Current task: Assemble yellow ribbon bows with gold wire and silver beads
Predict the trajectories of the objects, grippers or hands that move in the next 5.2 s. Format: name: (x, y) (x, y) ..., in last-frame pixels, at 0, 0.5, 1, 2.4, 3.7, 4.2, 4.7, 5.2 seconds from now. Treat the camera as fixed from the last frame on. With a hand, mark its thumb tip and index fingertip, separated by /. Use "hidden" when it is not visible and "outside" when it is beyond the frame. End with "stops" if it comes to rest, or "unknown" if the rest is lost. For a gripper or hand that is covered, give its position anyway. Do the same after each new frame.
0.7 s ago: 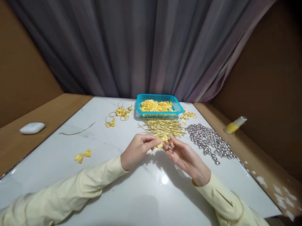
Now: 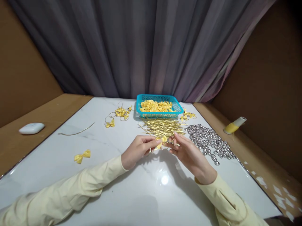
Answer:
left hand: (162, 140)/(155, 151) (163, 142)/(160, 152) (162, 142)/(160, 152) (159, 142)/(160, 150) (158, 140)/(158, 146) (159, 135)/(157, 145) (164, 138)/(163, 147) (163, 138)/(161, 144)
right hand: (176, 135)/(176, 143) (176, 135)/(176, 142) (176, 136)/(175, 142) (173, 137)/(172, 144) (166, 134)/(165, 139) (172, 130)/(169, 137) (173, 130)/(170, 136) (175, 130)/(171, 136)

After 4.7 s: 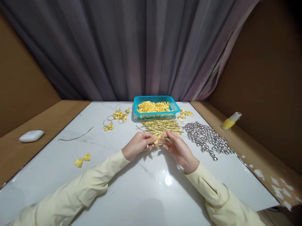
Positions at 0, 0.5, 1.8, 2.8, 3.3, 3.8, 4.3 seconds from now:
yellow ribbon bow with gold wire: (158, 139) (159, 138) (161, 137) (160, 135) (160, 132) stops
left hand: (161, 138)/(160, 147) (159, 138)/(158, 144) (161, 137)/(160, 143) (159, 134)/(161, 140) (158, 133)/(159, 137) (161, 135)/(162, 140) (161, 133)/(161, 141)
right hand: (168, 129)/(166, 136) (170, 129)/(167, 135) (172, 129)/(169, 136) (172, 129)/(168, 136) (174, 129)/(170, 135) stops

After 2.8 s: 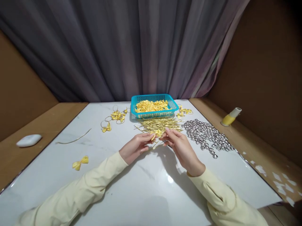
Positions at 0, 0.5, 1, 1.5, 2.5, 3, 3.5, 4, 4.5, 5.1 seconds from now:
yellow ribbon bow with gold wire: (156, 135) (156, 132) (160, 133) (158, 133) (157, 136) (157, 137) (157, 142) (155, 138) stops
left hand: (156, 135)/(158, 140) (154, 133)/(156, 137) (157, 135)/(159, 140) (157, 133)/(158, 141) (156, 134)/(156, 144) (157, 136)/(157, 146) (159, 139)/(161, 149) (155, 136)/(157, 144) stops
right hand: (168, 128)/(165, 136) (170, 129)/(166, 135) (172, 128)/(169, 133) (171, 129)/(168, 135) (166, 132)/(163, 137) (165, 135)/(162, 136) (171, 138)/(158, 135) (166, 140)/(158, 135) (168, 140)/(158, 138) (163, 136)/(160, 133)

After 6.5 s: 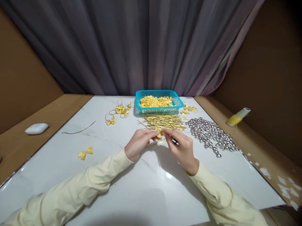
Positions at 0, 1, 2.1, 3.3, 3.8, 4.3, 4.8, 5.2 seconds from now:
yellow ribbon bow with gold wire: (160, 134) (158, 137) (157, 138) (163, 138) (167, 142) (168, 147) (170, 151) (171, 159)
left hand: (161, 132)/(162, 138) (160, 134)/(162, 140) (159, 134)/(159, 138) (166, 136)/(166, 143) (166, 139)/(165, 146) (170, 146)/(168, 155) (171, 149)/(170, 159) (172, 158)/(171, 163)
right hand: (168, 136)/(161, 131) (165, 141)/(157, 134) (166, 141)/(155, 132) (179, 131)/(169, 126) (177, 131)/(174, 127) (179, 127)/(178, 132) (180, 127)/(179, 133) (168, 138)/(170, 143)

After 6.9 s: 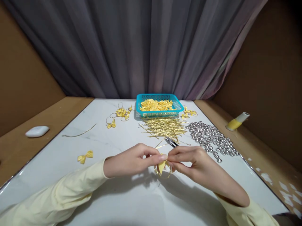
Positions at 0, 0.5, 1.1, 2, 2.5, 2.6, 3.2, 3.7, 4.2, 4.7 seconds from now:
yellow ribbon bow with gold wire: (163, 164) (162, 162) (164, 155) (163, 160) (164, 160) (164, 160) (167, 153) (164, 150) (164, 146) (165, 147)
left hand: (167, 156)/(161, 171) (165, 158)/(158, 170) (162, 158)/(162, 170) (165, 154)/(161, 167) (167, 155)/(164, 165) (166, 154)/(164, 166) (164, 151)/(162, 163) (161, 149)/(160, 159) (163, 142)/(163, 153) (163, 145)/(165, 154)
right hand: (170, 165)/(161, 169) (170, 163)/(159, 163) (172, 157)/(163, 157) (171, 159)/(163, 160) (172, 158)/(165, 159) (172, 158)/(165, 159) (180, 150)/(176, 155) (186, 143)/(185, 149) (173, 153)/(171, 157) (173, 150)/(173, 149)

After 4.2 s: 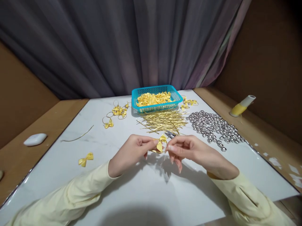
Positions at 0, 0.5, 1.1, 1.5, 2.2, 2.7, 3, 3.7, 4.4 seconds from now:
yellow ribbon bow with gold wire: (161, 143) (162, 145) (160, 140) (160, 140) (160, 140) (160, 141) (161, 141) (161, 140) (163, 137)
left hand: (160, 140)/(162, 150) (160, 143)/(163, 152) (158, 138)/(161, 149) (157, 140)/(158, 148) (157, 142)/(160, 147) (158, 146)/(161, 148) (158, 146)/(161, 148) (158, 142)/(162, 150) (160, 137)/(169, 142)
right hand: (171, 150)/(169, 155) (170, 148)/(170, 146) (179, 145)/(168, 146) (169, 150)/(164, 149) (168, 151)/(162, 151) (168, 152)/(161, 155) (168, 152)/(163, 158) (166, 150)/(160, 157) (167, 150)/(160, 152)

